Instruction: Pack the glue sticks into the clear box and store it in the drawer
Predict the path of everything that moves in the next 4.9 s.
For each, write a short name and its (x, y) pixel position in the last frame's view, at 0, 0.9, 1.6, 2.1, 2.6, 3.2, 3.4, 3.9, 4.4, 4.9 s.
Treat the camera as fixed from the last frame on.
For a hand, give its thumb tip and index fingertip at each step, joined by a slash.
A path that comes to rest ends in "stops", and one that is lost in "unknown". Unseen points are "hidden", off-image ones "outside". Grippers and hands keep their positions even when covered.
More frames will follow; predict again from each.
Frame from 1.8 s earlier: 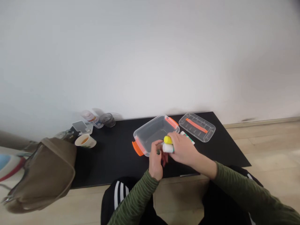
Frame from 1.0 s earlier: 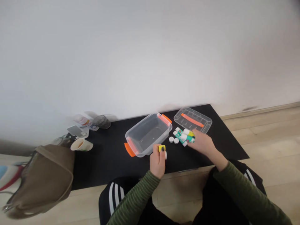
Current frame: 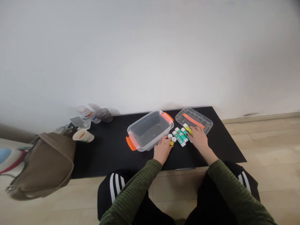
yellow glue stick: (188, 129) (187, 134) (187, 134) (187, 134) (187, 134) (187, 133) (187, 133) (189, 133) (179, 141) (177, 143)
yellow glue stick cap: (172, 143) (168, 144) (168, 147) (168, 147) (168, 147) (169, 144) (168, 143) (167, 142) (167, 138) (166, 139)
left hand: (171, 147)/(171, 139) (171, 148)/(170, 139) (164, 197)/(174, 190) (154, 138)/(158, 157) (164, 137)/(164, 152) (170, 147)/(169, 142) (169, 146)/(167, 142) (168, 145)/(167, 141) (167, 139)/(166, 136) (166, 140)/(167, 138)
right hand: (189, 134)/(190, 128) (182, 142)/(179, 139) outside (185, 151)/(187, 157) (193, 130)/(194, 148) (191, 134)/(191, 135) (189, 134)/(191, 135) (191, 135)/(192, 137) (181, 143)/(180, 139) (179, 146)/(178, 141)

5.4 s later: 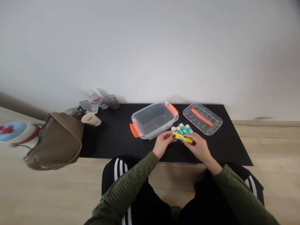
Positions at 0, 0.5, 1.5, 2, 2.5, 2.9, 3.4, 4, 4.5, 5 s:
yellow glue stick: (184, 139) (184, 142) (200, 130) stops
green and white glue stick: (189, 129) (189, 129) (189, 129) (189, 129) (192, 131) (184, 135) (186, 137) (185, 138) (183, 142) (194, 132)
yellow glue stick cap: (175, 135) (177, 139) (195, 126) stops
white glue stick cap: (170, 134) (170, 134) (169, 136) (171, 136) (170, 133) (171, 131) (174, 133) (174, 134) (176, 136) (188, 127)
left hand: (175, 136)/(176, 133) (179, 141)/(178, 137) (170, 138)/(169, 136) (170, 138)/(171, 132) (172, 134)/(171, 132) (170, 131)/(171, 131) (171, 132)/(171, 130) (172, 134)/(173, 132) (175, 136)/(175, 133) (173, 140)/(176, 134)
right hand: (185, 142)/(183, 136) (184, 146)/(181, 143) (198, 133)/(198, 132) (193, 137)/(193, 135) (194, 136)/(194, 134) (187, 141)/(185, 136) (187, 141)/(184, 136) (187, 142)/(184, 136) (184, 145)/(182, 142) (194, 135)/(195, 133)

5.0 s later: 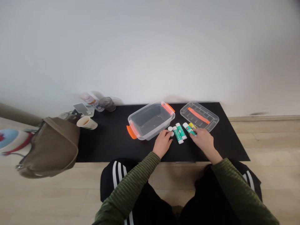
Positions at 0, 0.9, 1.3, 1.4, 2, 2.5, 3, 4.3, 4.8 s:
green and white glue stick: (181, 131) (181, 131) (181, 130) (181, 130) (179, 136) (181, 136) (181, 138) (185, 130) (183, 130)
white glue stick cap: (172, 134) (172, 133) (171, 136) (170, 136) (167, 130) (171, 133) (172, 134) (180, 126) (180, 126)
left hand: (171, 140)/(173, 134) (172, 138)/(174, 133) (171, 138)/(172, 136) (171, 138)/(172, 135) (168, 131)/(168, 131) (171, 133)/(169, 131) (172, 135)/(170, 133) (167, 136)/(169, 131) (168, 137)/(169, 134)
right hand: (192, 133)/(193, 131) (184, 133)/(185, 132) (183, 135)/(185, 133) (184, 135)/(185, 133) (182, 142)/(182, 138) (184, 140)/(182, 136) (183, 142)/(181, 138) (187, 134)/(189, 133) (183, 134)/(185, 133)

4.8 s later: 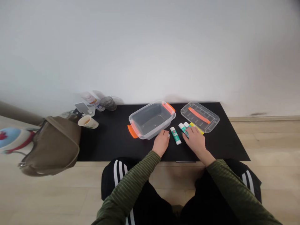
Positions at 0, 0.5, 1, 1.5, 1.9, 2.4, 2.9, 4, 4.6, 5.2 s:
clear plastic box with orange latches: (152, 120) (152, 120) (152, 120) (152, 120) (152, 120) (152, 120) (152, 120) (154, 122) (155, 130) (159, 131)
green and white glue stick: (176, 136) (176, 136) (180, 135) (180, 137) (182, 136) (182, 137) (182, 139) (168, 150) (136, 147) (136, 156)
white glue stick cap: (168, 132) (169, 133) (170, 132) (169, 131) (171, 133) (172, 134) (173, 136) (171, 130) (140, 131) (142, 136)
left hand: (168, 137)/(170, 133) (169, 136)/(170, 132) (169, 130)/(169, 130) (168, 129)/(170, 128) (169, 131)/(170, 129) (171, 133)/(171, 129) (172, 135)/(173, 130) (137, 125)/(134, 120) (137, 138)/(132, 132) (140, 138)/(136, 131)
right hand: (184, 134)/(186, 133) (177, 140)/(180, 140) (183, 140)/(183, 139) (182, 143)/(181, 139) (184, 141)/(183, 136) (184, 142)/(182, 137) (183, 145)/(182, 140) (176, 145)/(174, 140) (150, 142)/(152, 139) (150, 141)/(150, 140)

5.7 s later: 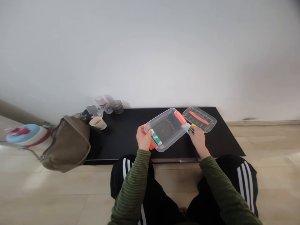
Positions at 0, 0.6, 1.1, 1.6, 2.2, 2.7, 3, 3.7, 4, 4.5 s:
clear plastic box with orange latches: (166, 129) (166, 130) (166, 131) (168, 132) (169, 132) stops
green and white glue stick: (195, 130) (195, 130) (195, 130) (195, 130) (195, 130) (195, 130) (194, 131) (189, 125) (167, 131) (165, 134)
green and white glue stick: (187, 129) (187, 131) (168, 130) (160, 134) (161, 136) stops
white glue stick cap: hidden hidden hidden hidden hidden hidden hidden (186, 118) (163, 127) (163, 129)
white glue stick cap: hidden (185, 128) (165, 123) (157, 130) stops
right hand: (191, 130)/(190, 128) (188, 135)/(189, 133) (171, 133)/(170, 130) (161, 136)/(163, 135) (165, 134)/(162, 134) (198, 130)/(197, 126) (195, 134)/(194, 130) (190, 132)/(190, 125) (172, 135)/(171, 134) (167, 138)/(168, 137)

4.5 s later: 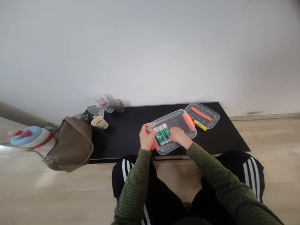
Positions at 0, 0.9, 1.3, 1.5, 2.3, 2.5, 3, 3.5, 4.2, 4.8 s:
clear plastic box with orange latches: (172, 131) (172, 131) (172, 131) (172, 131) (175, 132) (177, 132) (178, 133) (178, 132) (181, 130) (182, 131)
clear lid with orange handle: (202, 115) (202, 115) (202, 115) (202, 115) (202, 115) (202, 115) (202, 115) (202, 115) (202, 112) (211, 97)
yellow glue stick: (201, 126) (201, 126) (199, 124) (199, 124) (184, 123) (179, 129) (177, 132) (180, 131) (186, 130) (189, 131)
green and white glue stick: (167, 132) (169, 132) (169, 132) (169, 132) (172, 132) (173, 132) (173, 132) (175, 131) (180, 130) (180, 132)
green and white glue stick: (164, 135) (164, 134) (164, 134) (164, 134) (167, 135) (168, 135) (168, 134) (169, 134) (172, 134) (174, 135)
green and white glue stick: (159, 137) (160, 136) (160, 136) (160, 136) (162, 136) (163, 136) (164, 137) (165, 136) (167, 134) (168, 136)
yellow glue stick cap: (196, 122) (196, 122) (195, 122) (195, 122) (179, 120) (175, 126) (174, 128) (176, 127) (181, 128) (186, 131)
white glue stick cap: (165, 126) (165, 126) (165, 126) (165, 125) (168, 126) (169, 126) (170, 126) (171, 126) (176, 127) (177, 129)
white glue stick cap: (160, 128) (161, 127) (161, 127) (161, 127) (164, 128) (165, 128) (165, 128) (166, 128) (171, 127) (172, 129)
white glue stick cap: (156, 130) (156, 130) (157, 130) (157, 130) (160, 130) (160, 129) (161, 129) (162, 129) (166, 128) (168, 130)
left hand: (155, 132)/(153, 125) (154, 132)/(153, 125) (154, 132)/(153, 125) (155, 132)/(153, 125) (158, 131)/(157, 124) (159, 132)/(157, 124) (160, 132)/(159, 125) (160, 130)/(159, 123) (164, 123)/(164, 119) (166, 123)/(167, 119)
right hand: (169, 136)/(170, 134) (202, 120)/(200, 117) (202, 127)/(200, 126) (201, 127)/(201, 126) (188, 128)/(185, 125) (181, 132)/(181, 131) (179, 133)/(179, 134) (203, 118)/(199, 115) (206, 124)/(205, 125) (244, 102)/(238, 103)

